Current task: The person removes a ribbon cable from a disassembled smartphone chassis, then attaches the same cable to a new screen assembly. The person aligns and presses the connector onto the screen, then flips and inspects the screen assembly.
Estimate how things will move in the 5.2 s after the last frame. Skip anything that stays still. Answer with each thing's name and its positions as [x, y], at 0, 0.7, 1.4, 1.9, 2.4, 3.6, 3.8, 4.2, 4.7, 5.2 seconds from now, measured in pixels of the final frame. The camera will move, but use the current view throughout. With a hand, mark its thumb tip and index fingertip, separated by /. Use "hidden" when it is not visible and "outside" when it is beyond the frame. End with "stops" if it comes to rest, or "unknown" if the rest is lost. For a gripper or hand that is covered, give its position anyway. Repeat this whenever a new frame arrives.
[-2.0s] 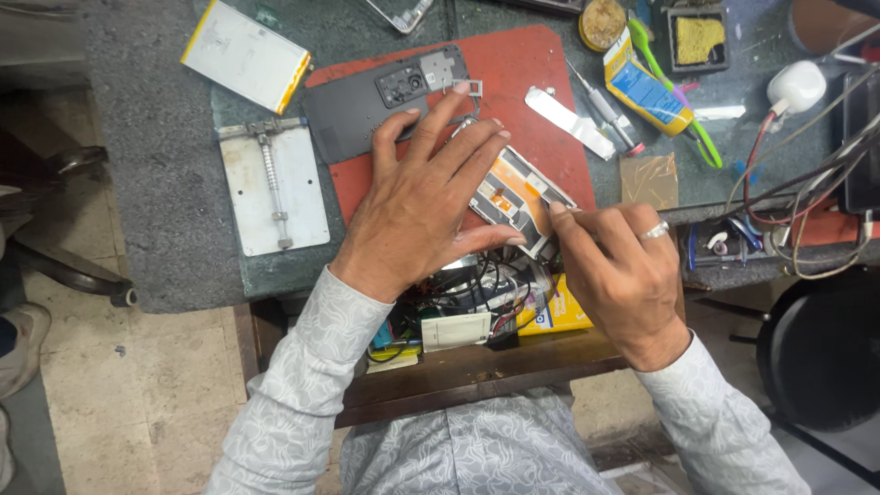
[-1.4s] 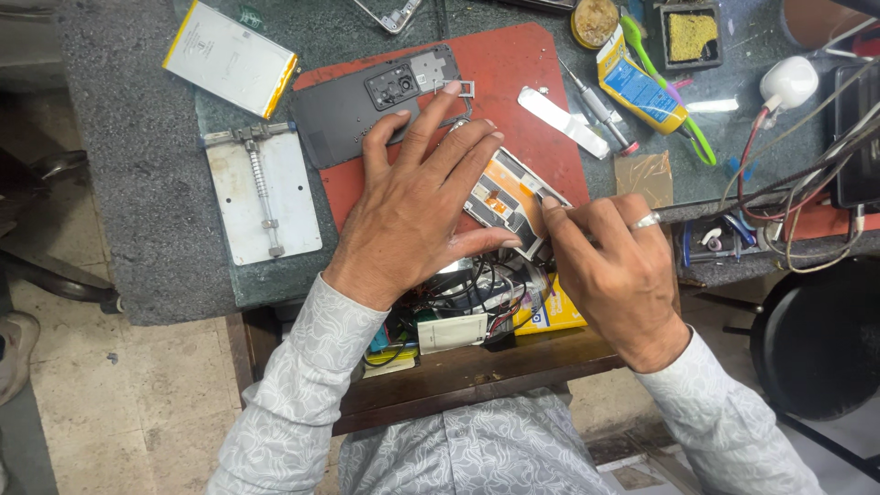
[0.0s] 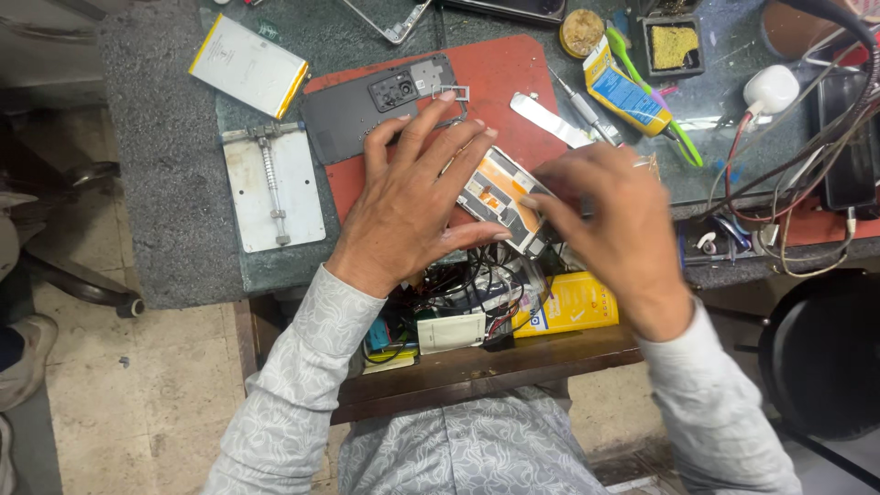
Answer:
smartphone chassis with orange ribbon: [495, 190] [498, 192] [488, 195] [476, 196] stops
small gray metal blade: hidden [594, 160] [594, 160] [594, 160] [594, 160] [585, 188] [514, 204] [495, 209] [501, 213] [509, 221]
clear plastic film strip: [542, 206] [762, 357] hidden hidden hidden hidden hidden hidden hidden hidden
left hand: [505, 242]/[489, 135] [492, 253]/[482, 164] [474, 206]/[472, 195] [471, 193]/[461, 198] [471, 190]/[462, 192] [459, 222]/[463, 194] [461, 224]/[467, 192] [464, 229]/[460, 196] stops
right hand: [540, 197]/[544, 174] [797, 358]/[790, 335] [506, 284]/[563, 185] [482, 268]/[537, 211] [471, 270]/[538, 209] [589, 183]/[593, 158] [525, 209]/[520, 181] [510, 216]/[506, 199] [525, 226]/[517, 211] [530, 235]/[520, 218]

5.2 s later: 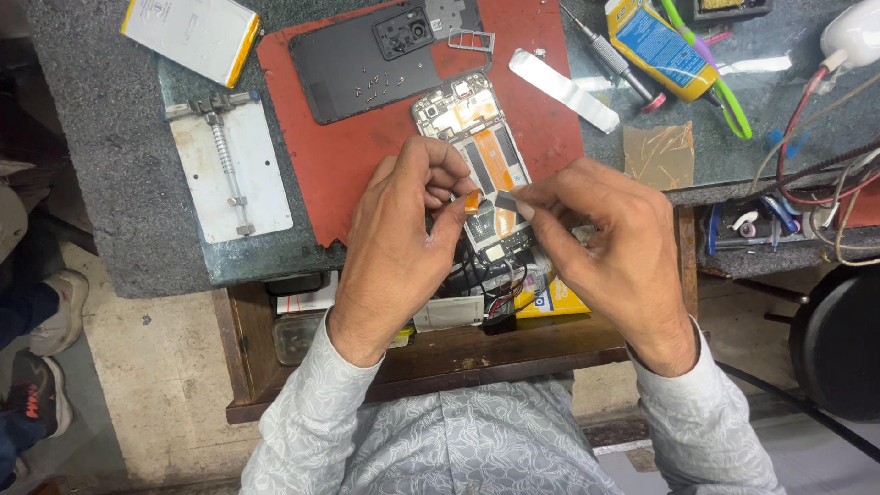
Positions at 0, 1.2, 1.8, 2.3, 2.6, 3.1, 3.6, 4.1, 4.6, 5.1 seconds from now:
smartphone chassis with orange ribbon: [477, 166] [477, 164] [487, 157] [486, 153] [487, 152] [490, 152] [493, 151] stops
small gray metal blade: [507, 202] [507, 181] [508, 168] stops
left hand: [464, 201]/[456, 169] [464, 201]/[463, 169] [476, 180]/[451, 106] [483, 188]/[461, 108] [483, 187]/[461, 109] [489, 185]/[464, 112] [495, 179]/[462, 110] [495, 179]/[454, 108] stops
right hand: [536, 213]/[525, 194] [527, 197]/[513, 170] [505, 208]/[510, 164] [504, 207]/[516, 159] [506, 201]/[532, 152] [507, 204]/[540, 171] [514, 195]/[546, 183] [516, 196]/[560, 172] [514, 191]/[558, 179] [530, 191]/[542, 192]

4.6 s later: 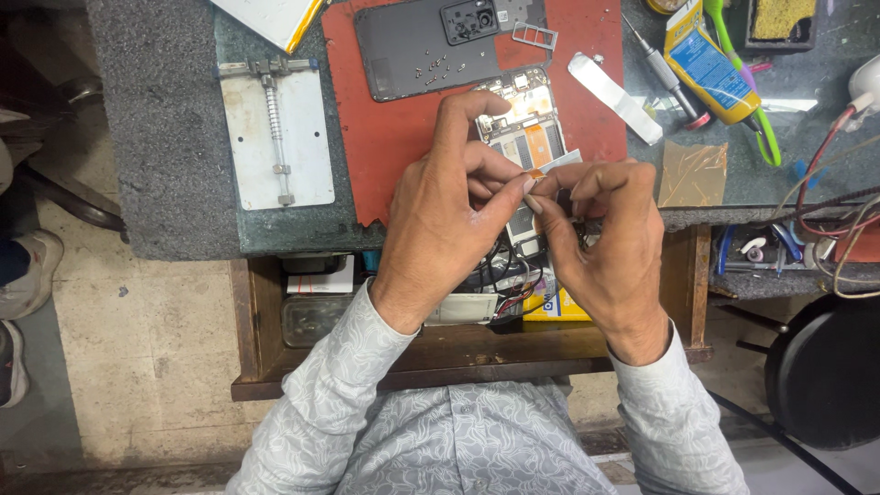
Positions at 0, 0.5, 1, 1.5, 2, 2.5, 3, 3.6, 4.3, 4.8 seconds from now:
smartphone chassis with orange ribbon: [527, 151] [530, 152] [531, 151] [528, 150] [527, 152] [532, 155] [536, 152] [536, 159] [521, 164] [512, 163]
small dark tape scrap: hidden hidden hidden hidden hidden hidden [531, 202] [569, 202] [806, 353] [794, 334]
left hand: [526, 182]/[494, 106] [527, 176]/[489, 104] [531, 165]/[483, 110] [526, 168]/[488, 101] [524, 164]/[477, 113] [527, 166]/[485, 116] [533, 167]/[495, 123] [526, 172]/[493, 140] [507, 174]/[485, 135] [507, 217]/[502, 195]
right hand: [538, 194]/[588, 186] [553, 196]/[570, 197] [545, 204]/[580, 207] [538, 193]/[571, 176] [549, 202]/[575, 207] [549, 200]/[592, 194] [543, 202]/[556, 188] [576, 200]/[630, 194] [815, 351]/[821, 342] [796, 347]/[803, 321]

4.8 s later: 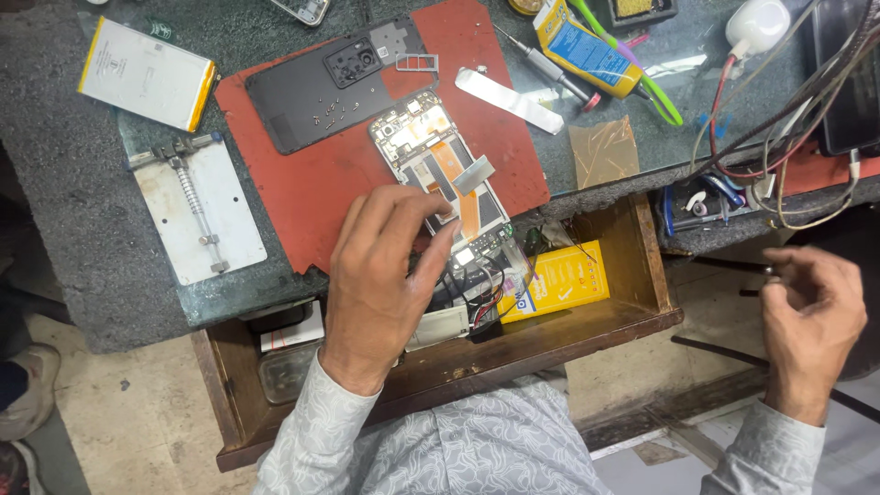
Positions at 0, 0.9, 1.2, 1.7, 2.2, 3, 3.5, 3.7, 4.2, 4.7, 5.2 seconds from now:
smartphone chassis with orange ribbon: [443, 179] [441, 178] [439, 179] [441, 173] [440, 174] [437, 174] [440, 174] [445, 174] [457, 171] stops
small gray metal blade: [473, 175] [477, 189] [481, 207] [473, 225] [469, 226] [466, 231] [482, 213] [472, 225] [480, 210] [479, 209] [476, 219]
left hand: [452, 230]/[440, 211] [446, 222]/[442, 208] [448, 222]/[445, 208] [453, 225]/[449, 211] [453, 224]/[446, 211] [454, 223]/[444, 212] [453, 218]/[450, 207] [458, 215]/[453, 204] [466, 209]/[460, 205] stops
right hand: [778, 285]/[777, 259] [501, 194]/[496, 174] [496, 218]/[497, 193] [487, 242]/[487, 215] [475, 242]/[480, 210] [472, 241]/[481, 216] [507, 227]/[499, 201] [513, 234]/[488, 218] [509, 235]/[484, 215] [510, 231]/[484, 217] [524, 215]/[496, 213]

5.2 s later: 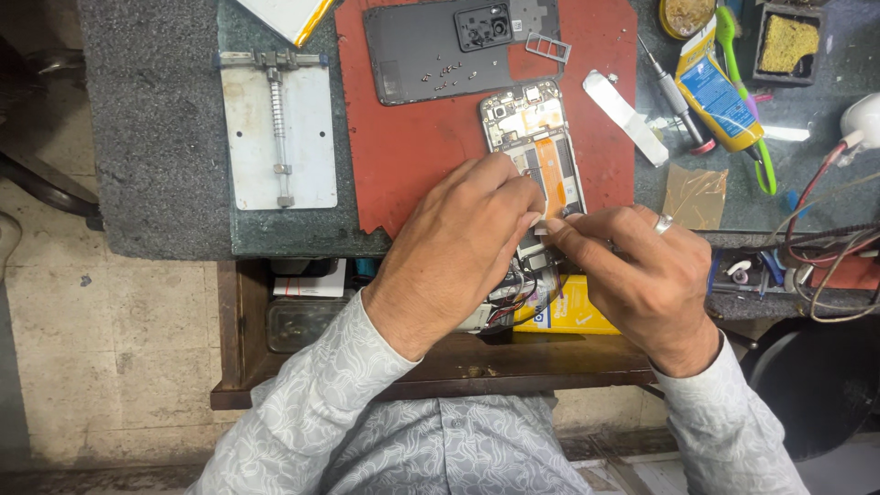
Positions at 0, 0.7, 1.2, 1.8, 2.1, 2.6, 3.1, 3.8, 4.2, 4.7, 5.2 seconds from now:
small gray metal blade: [545, 227] [545, 221] [564, 222] [559, 224] [553, 226] [564, 229] [573, 222] [561, 249] [540, 263] [530, 274] [594, 225]
small dark tape scrap: hidden hidden hidden hidden hidden hidden hidden [467, 235] [468, 241] [415, 224] [123, 198]
left hand: [533, 218]/[525, 207] [523, 219]/[516, 209] [524, 228]/[521, 201] [512, 225]/[510, 207] [500, 221]/[497, 204] [495, 205]/[491, 194] [482, 177]/[481, 180] [445, 240]/[453, 218] [446, 245]/[455, 226] [397, 236]/[399, 210] [67, 204]/[41, 209]
right hand: [575, 234]/[551, 224] [562, 228]/[555, 230] [594, 226]/[583, 219] [579, 233]/[574, 222] [568, 230]/[567, 223] [571, 222]/[579, 221] [582, 216]/[592, 216] [569, 260]/[562, 241] [540, 268]/[545, 257] [528, 276]/[538, 263] [714, 203]/[709, 195]

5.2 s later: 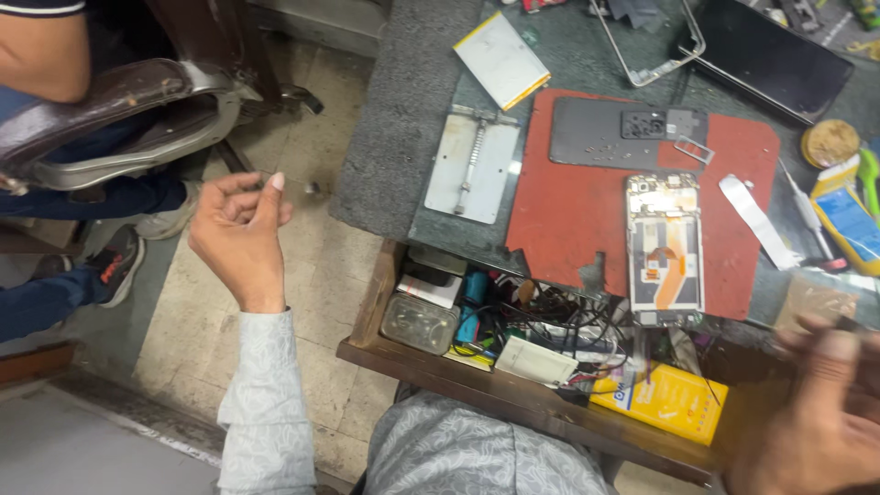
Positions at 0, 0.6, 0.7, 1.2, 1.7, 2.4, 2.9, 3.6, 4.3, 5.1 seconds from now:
smartphone chassis with orange ribbon: [664, 247] [664, 247] [664, 247] [649, 242] [638, 283] [656, 275] [695, 278] [746, 240] [733, 202] [740, 189]
silver-backed screen assembly with flex cable: hidden hidden hidden hidden hidden [596, 263] [612, 284] [617, 285] [595, 287] [593, 280]
small gray metal blade: [702, 310] [778, 287] [779, 287] [784, 287] [784, 287] [784, 287] [784, 287] [784, 287] hidden hidden
left hand: [278, 182]/[261, 180] [316, 203]/[323, 192] [365, 218]/[372, 205] [586, 333]/[606, 310] [596, 287]/[635, 289] [611, 268]/[658, 291] [594, 274]/[628, 287] [596, 271]/[654, 300] [575, 262]/[627, 296] [571, 254]/[624, 289]
right hand: [837, 336]/[832, 327] [790, 298]/[813, 276] [710, 291]/[724, 265] [654, 287]/[648, 277] [650, 321]/[649, 315] [611, 359]/[658, 318] [671, 355]/[715, 351] [722, 314]/[754, 305] [692, 286]/[708, 259] [676, 234]/[659, 217]

